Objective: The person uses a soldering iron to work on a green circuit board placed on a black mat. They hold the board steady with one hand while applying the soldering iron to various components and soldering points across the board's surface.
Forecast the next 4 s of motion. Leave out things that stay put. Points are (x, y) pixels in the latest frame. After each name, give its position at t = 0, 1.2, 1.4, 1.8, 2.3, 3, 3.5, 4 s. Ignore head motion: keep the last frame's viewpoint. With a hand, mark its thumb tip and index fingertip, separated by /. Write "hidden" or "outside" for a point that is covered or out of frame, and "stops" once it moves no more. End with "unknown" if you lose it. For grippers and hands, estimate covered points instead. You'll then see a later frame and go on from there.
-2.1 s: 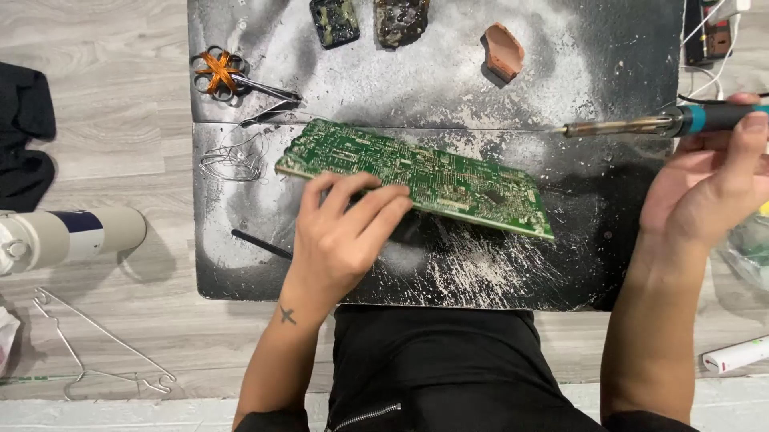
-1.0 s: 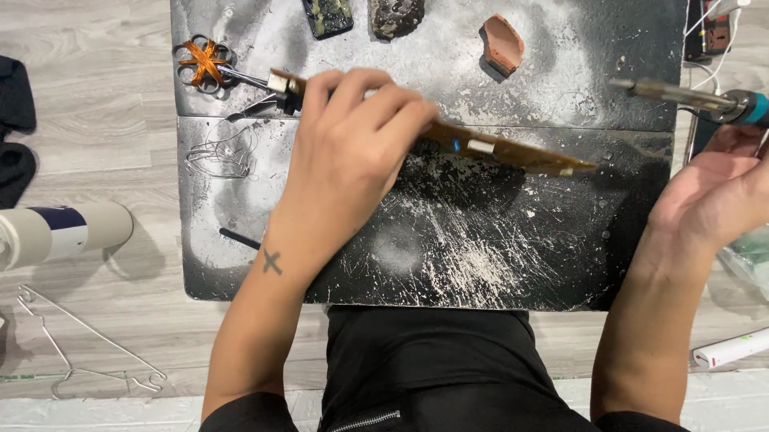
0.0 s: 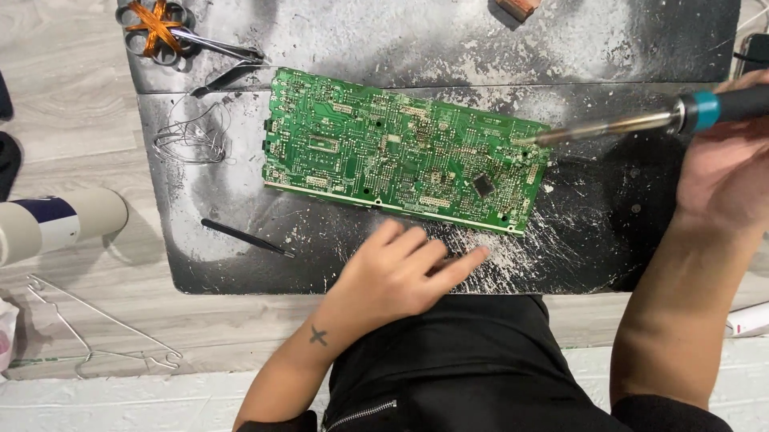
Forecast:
teal and black soldering iron: (697, 110) (576, 162) (577, 163) (578, 163) (577, 156) stops
left hand: (443, 250)/(478, 248) (409, 223)/(386, 248) (410, 219)/(374, 256) (409, 215)/(369, 257) (409, 218)/(406, 213) (411, 219)/(411, 213) (394, 221)/(398, 215) (383, 224)/(375, 205)
right hand: outside (654, 123)/(683, 107) (653, 124)/(684, 107) (654, 124)/(684, 105) (648, 110)/(677, 99) (659, 104)/(685, 93) stops

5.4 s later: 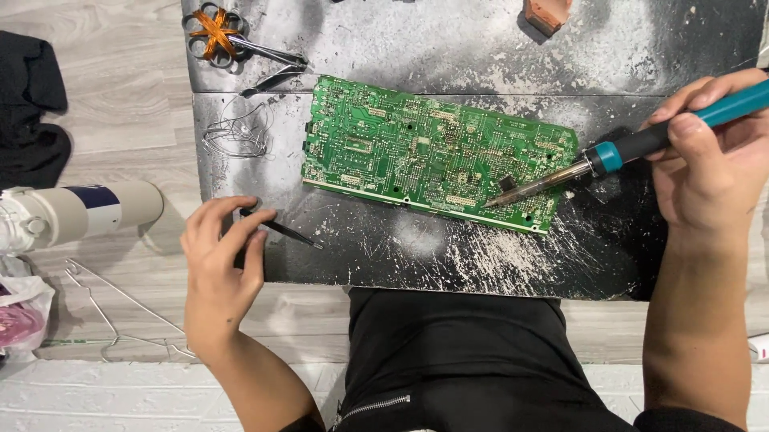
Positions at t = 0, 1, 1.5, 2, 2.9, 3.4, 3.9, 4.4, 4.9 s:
teal and black soldering iron: (604, 157) (604, 158) (605, 159) (605, 158) (619, 152) (631, 159) (620, 158) (606, 161) (606, 164)
black tweezers: (280, 228) hidden hidden hidden hidden (452, 177) (455, 186) stops
left hand: (257, 231)/(273, 215) outside outside outside (332, 34)/(366, 28) (443, 179)/(451, 170) (449, 182)/(460, 172) stops
right hand: (677, 114)/(704, 104) (678, 114)/(703, 103) (675, 114)/(702, 104) (677, 114)/(705, 104) (696, 110)/(718, 99) (709, 112)/(731, 101) (699, 113)/(721, 101) (685, 121)/(707, 106) (686, 126)/(709, 112)

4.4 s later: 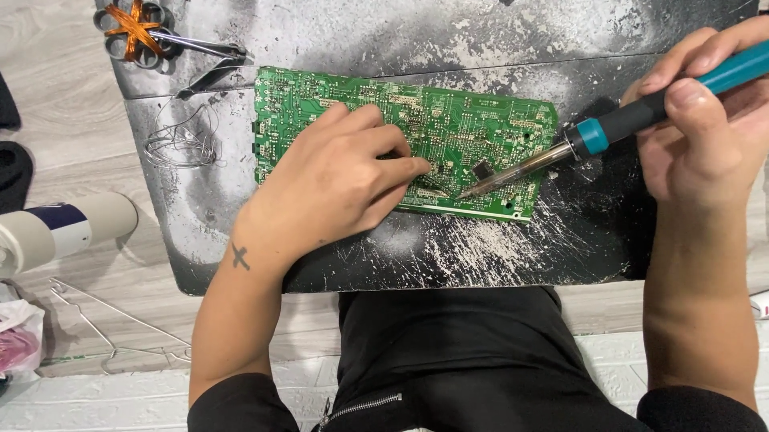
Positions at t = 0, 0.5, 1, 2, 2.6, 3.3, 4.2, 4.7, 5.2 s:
black tweezers: (418, 184) (416, 184) (414, 182) (351, 75) (408, 35) stops
coil of solder wire: (181, 146) (181, 146) (181, 146) (181, 146) (181, 146) (181, 146) hidden hidden (274, 136)
left hand: (409, 179)/(423, 166) (410, 179)/(422, 167) (404, 179)/(415, 167) (341, 81)/(341, 74) (396, 93)/(420, 77) (441, 277)/(421, 290) (194, 68)/(197, 67) (379, 187)/(369, 190) (404, 201)/(400, 202)
right hand: (677, 84)/(702, 64) (678, 91)/(704, 70) (674, 91)/(703, 71) (678, 91)/(707, 73) (681, 85)/(715, 69) (661, 91)/(678, 71) (678, 82)/(704, 66) (693, 75)/(719, 58) (676, 86)/(697, 66)

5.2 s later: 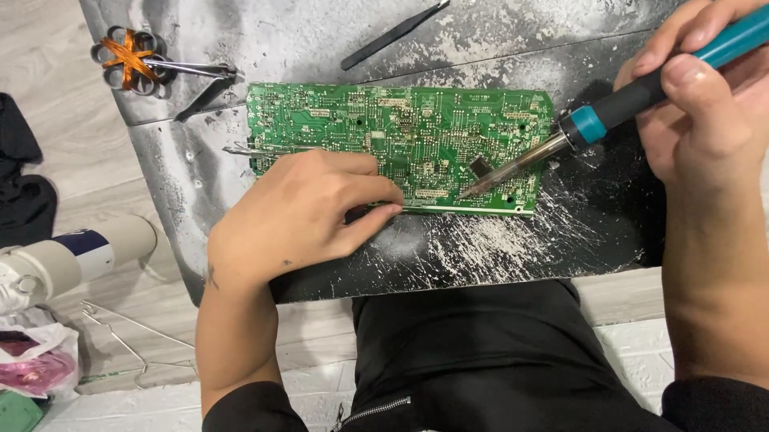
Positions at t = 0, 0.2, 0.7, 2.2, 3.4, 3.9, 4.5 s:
coil of solder wire: (264, 151) (269, 160) (270, 163) (270, 163) (250, 164) (213, 162) (172, 159)
left hand: (395, 206)/(392, 207) (399, 209)/(395, 210) (402, 210)/(398, 211) (403, 208)/(396, 211) (381, 205)/(378, 208) (114, 127)/(139, 130) (135, 66)/(160, 79)

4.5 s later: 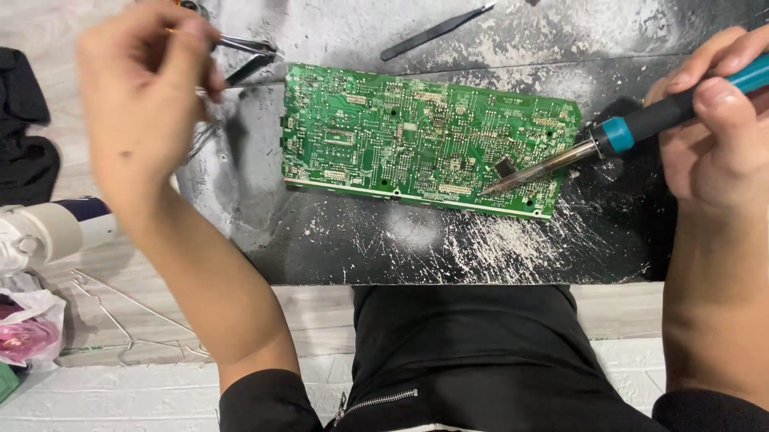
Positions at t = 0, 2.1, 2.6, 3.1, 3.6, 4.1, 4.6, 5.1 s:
green circuit board: (427, 142) (427, 142) (427, 142) (427, 142) (434, 140) (444, 165) (452, 144) (449, 124)
teal and black soldering iron: (614, 136) (611, 142) (606, 129) (639, 130) (633, 131) (634, 134) (629, 144) (594, 154)
coil of solder wire: (202, 130) hidden (236, 136) stops
right hand: (705, 86)/(725, 68) (695, 89)/(726, 68) (690, 77)/(704, 61) (738, 75)/(768, 56) (729, 75)/(760, 61) (728, 77)/(758, 63) (722, 84)/(744, 69) (679, 103)/(705, 80)

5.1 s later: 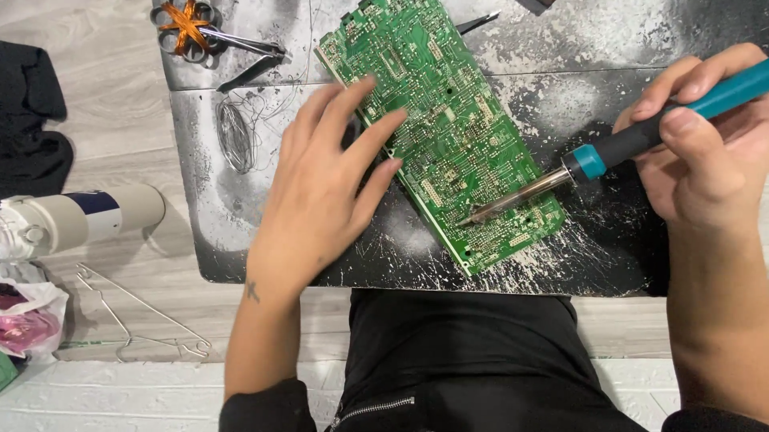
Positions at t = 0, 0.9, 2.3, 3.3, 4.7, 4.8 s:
green circuit board: (441, 130) (430, 137) (430, 137) (427, 140) (420, 125) (420, 125)
teal and black soldering iron: (585, 163) (570, 157) (567, 159) (565, 162) (576, 157) (578, 158)
left hand: (397, 157)/(399, 115) (397, 223)/(397, 218) (429, 246)/(422, 244) (450, 271)/(408, 234) (420, 266)/(383, 222) (397, 238)/(382, 207)
right hand: (669, 114)/(696, 91) (647, 113)/(669, 95) (644, 117)/(667, 97) (642, 120)/(662, 99) (660, 115)/(669, 97) (663, 114)/(670, 100)

